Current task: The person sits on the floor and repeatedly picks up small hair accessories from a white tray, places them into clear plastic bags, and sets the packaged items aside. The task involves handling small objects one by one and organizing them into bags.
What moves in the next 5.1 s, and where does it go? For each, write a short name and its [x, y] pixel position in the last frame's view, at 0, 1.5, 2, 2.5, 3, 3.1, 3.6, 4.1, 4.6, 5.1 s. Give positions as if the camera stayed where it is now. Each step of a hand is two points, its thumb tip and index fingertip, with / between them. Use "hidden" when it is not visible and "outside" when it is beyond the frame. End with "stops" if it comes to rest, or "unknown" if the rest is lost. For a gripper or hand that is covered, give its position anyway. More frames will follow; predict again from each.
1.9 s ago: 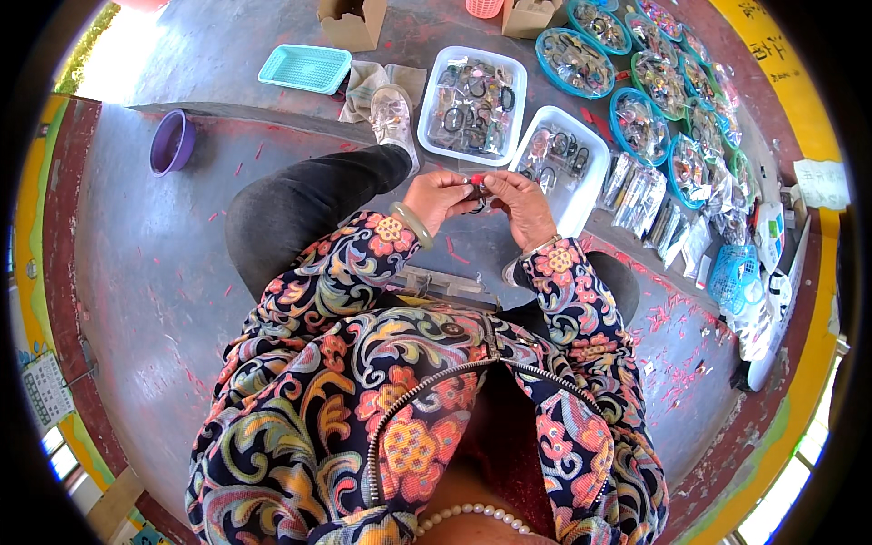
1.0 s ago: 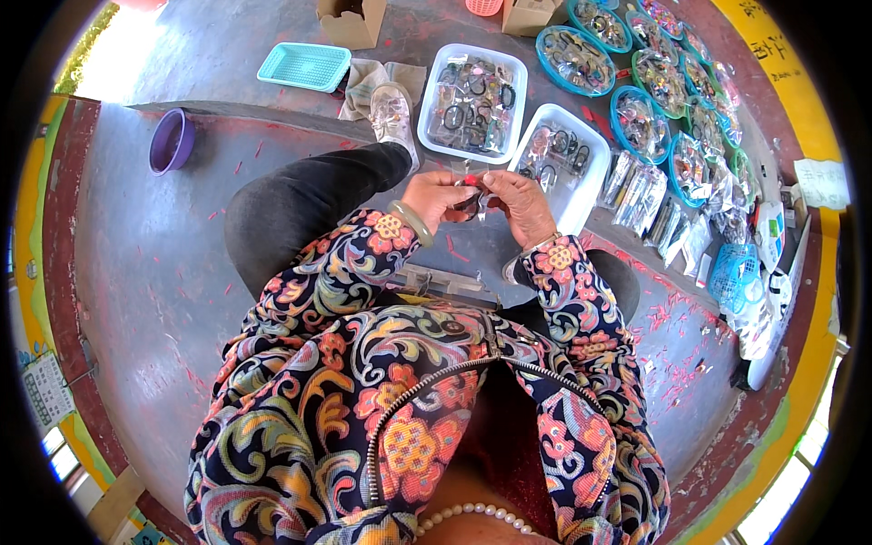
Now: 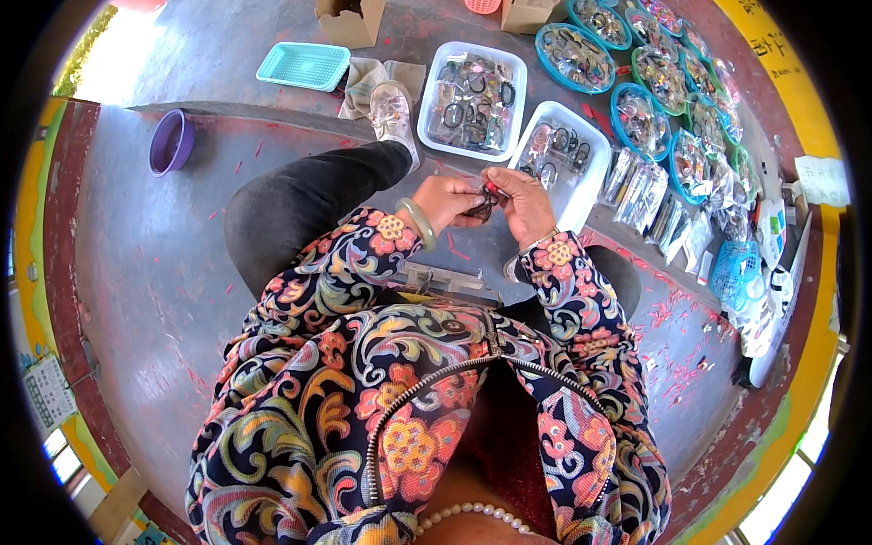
clear bag of dark hair ties with red ornament: [485, 200] [485, 187] [480, 184] [483, 185] [474, 196] [472, 196] [466, 177] [459, 172] [461, 176] [470, 174]
left hand: [480, 198]/[484, 201] [477, 195]/[478, 191] [477, 201]/[477, 196] [473, 175]/[469, 175] [465, 172]/[462, 176] [465, 169]/[463, 174] [449, 152]/[454, 155] [442, 149]/[446, 150] [441, 149]/[445, 151] [443, 158]/[443, 155]
right hand: [497, 174]/[489, 173] [490, 172]/[488, 170] [501, 166]/[497, 166] [495, 169]/[493, 167] [475, 180]/[473, 175] [474, 179]/[471, 174] [474, 183]/[475, 183] [475, 183]/[471, 187] [474, 190]/[472, 193] [489, 175]/[487, 175]

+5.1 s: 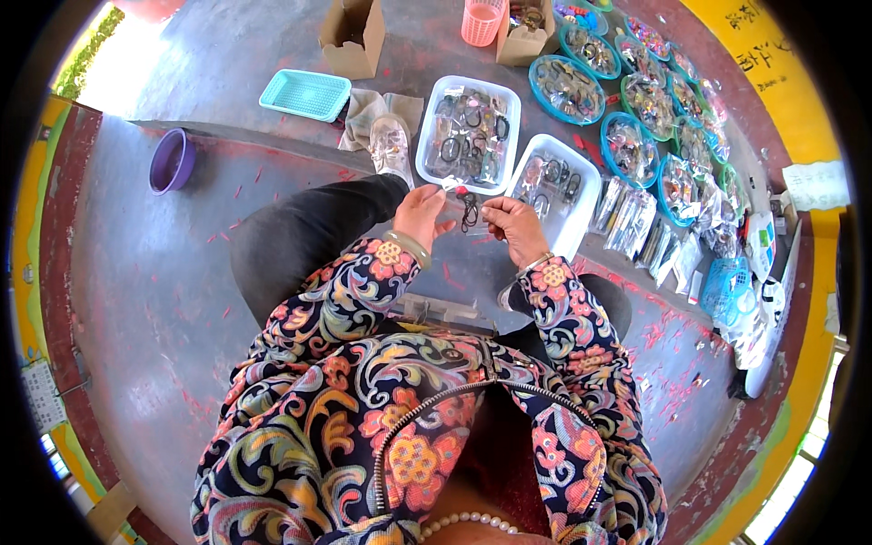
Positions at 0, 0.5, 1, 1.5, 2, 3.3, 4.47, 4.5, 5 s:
clear bag of dark hair ties with red ornament: [467, 208] [506, 145] [514, 182] [520, 212] [546, 214] [480, 228] [475, 226] [475, 225] [465, 192]
black hair tie with bead: hidden hidden hidden hidden hidden [550, 190] [513, 193] [514, 192] [503, 181]
left hand: [442, 193]/[442, 191] [455, 212]/[462, 209] [458, 217]/[465, 214] [454, 222]/[461, 221] [457, 225]/[465, 224] [514, 178]/[504, 209] [505, 200]/[492, 211] [505, 199]/[492, 210] [490, 166]/[482, 178]
right hand: [485, 210]/[484, 209] [511, 135]/[509, 136] [564, 194]/[563, 201] [533, 212]/[546, 222] [548, 206]/[550, 212] [557, 195]/[561, 184] [548, 181]/[533, 183] [549, 181]/[534, 183] [527, 204]/[516, 200]

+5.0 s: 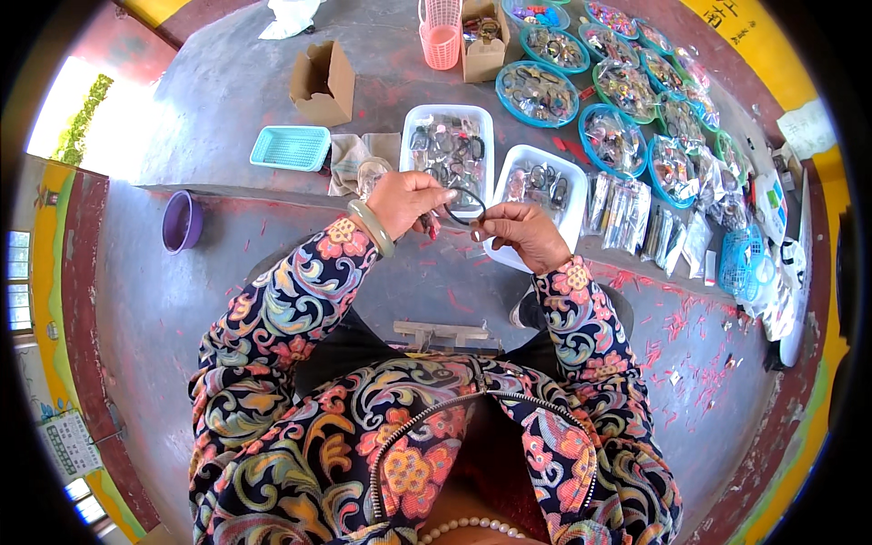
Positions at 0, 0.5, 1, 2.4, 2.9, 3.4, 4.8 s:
clear bag of dark hair ties with red ornament: [429, 223] [432, 254] [432, 242] [429, 263] [428, 270] [428, 261] [434, 258]
black hair tie with bead: [465, 206] [467, 249] [473, 222] [481, 223] [484, 233] [479, 219] [469, 205]
left hand: [448, 194]/[445, 207] [461, 229]/[451, 234] [457, 211]/[456, 224] [465, 240]/[463, 248] [472, 248]/[466, 259] [469, 238]/[464, 251] [465, 226]/[459, 240]
right hand: [492, 223]/[483, 221] [477, 229]/[471, 227] [490, 200]/[485, 202] [489, 199]/[488, 194] [492, 206]/[491, 200] [505, 195]/[492, 192] [488, 205]/[483, 207]

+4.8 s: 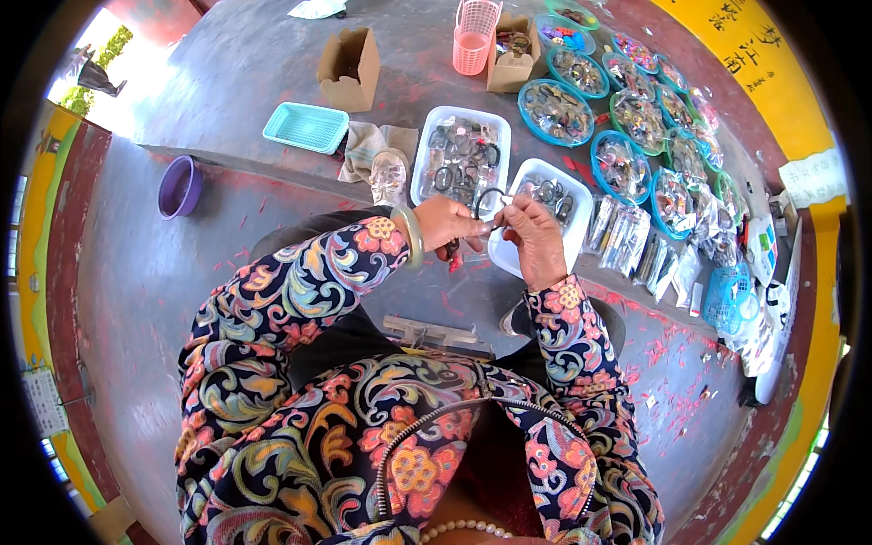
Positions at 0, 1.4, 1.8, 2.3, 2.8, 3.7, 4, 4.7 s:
clear bag of dark hair ties with red ornament: [451, 253] [466, 199] [460, 204] [461, 227] [471, 204] [465, 195] [472, 216] [477, 224]
black hair tie with bead: [492, 207] [484, 210] [473, 218] [460, 228] [473, 202] [466, 184] [476, 210] [478, 222]
left hand: [486, 227]/[476, 240] [457, 184]/[467, 185] [456, 183]/[464, 188] [468, 209]/[471, 214] [466, 187]/[467, 193] [465, 193]/[466, 199] [472, 219]/[471, 224] [473, 226]/[473, 224]
right hand: [510, 210]/[504, 211] [498, 200]/[491, 203] [496, 202]/[490, 206] [481, 232]/[476, 227] [489, 216]/[483, 213] [485, 207]/[479, 205] stops

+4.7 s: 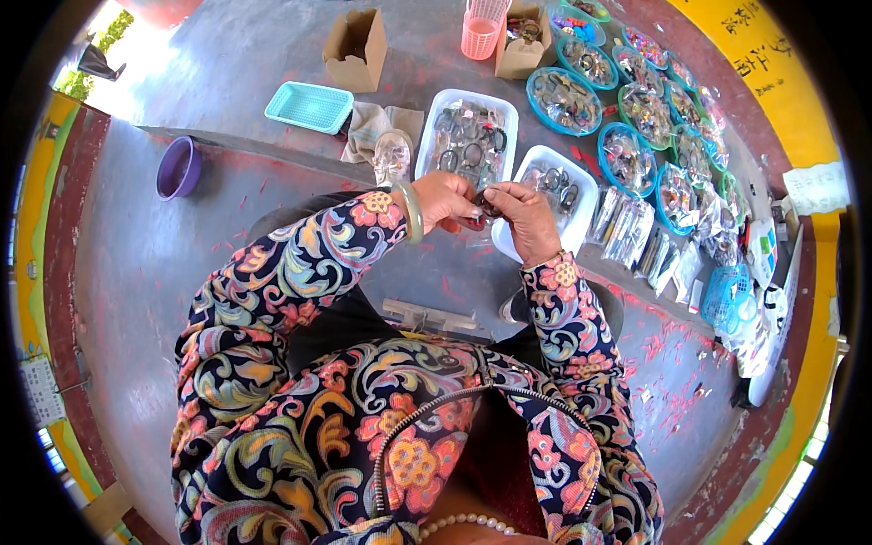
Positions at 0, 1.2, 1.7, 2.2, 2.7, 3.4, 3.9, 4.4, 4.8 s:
black hair tie with bead: [486, 206] [490, 218] [492, 209] [482, 215] [483, 215] [478, 219] [479, 219] [478, 216] [471, 217]
left hand: [481, 210]/[481, 208] [476, 227]/[470, 219] [471, 186]/[470, 181] [478, 198]/[476, 194] [481, 192]/[482, 195] [481, 187]/[479, 191] [479, 195]/[483, 196] [477, 195]/[479, 199] [478, 199]/[470, 203]
right hand: [491, 195]/[485, 194] [494, 206]/[489, 202] [503, 202]/[501, 197] [493, 200]/[489, 199] [498, 196]/[493, 196] [489, 202]/[487, 199] [489, 204]/[488, 200] [490, 202]/[487, 201] [506, 184]/[495, 192]

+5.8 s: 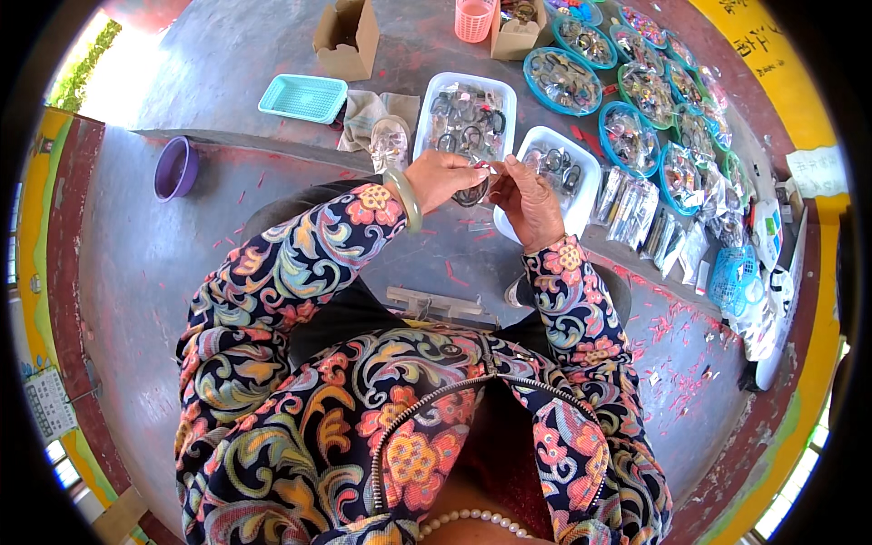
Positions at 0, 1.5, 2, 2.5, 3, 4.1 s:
clear bag of dark hair ties with red ornament: [473, 185] [491, 174] [479, 168] [477, 145] [498, 166] [476, 177]
black hair tie with bead: [470, 191] [489, 176] [475, 170] [485, 169] [494, 169] [473, 184]
left hand: [481, 176]/[478, 182] [478, 166]/[477, 174] [470, 165]/[467, 172] [460, 147]/[468, 132] [480, 155]/[472, 139] [472, 163]/[472, 162]
right hand: [516, 160]/[495, 170] [517, 161]/[510, 162] [515, 165]/[506, 159] [519, 158]/[496, 160] [516, 161]/[502, 163] [489, 177]/[485, 176]

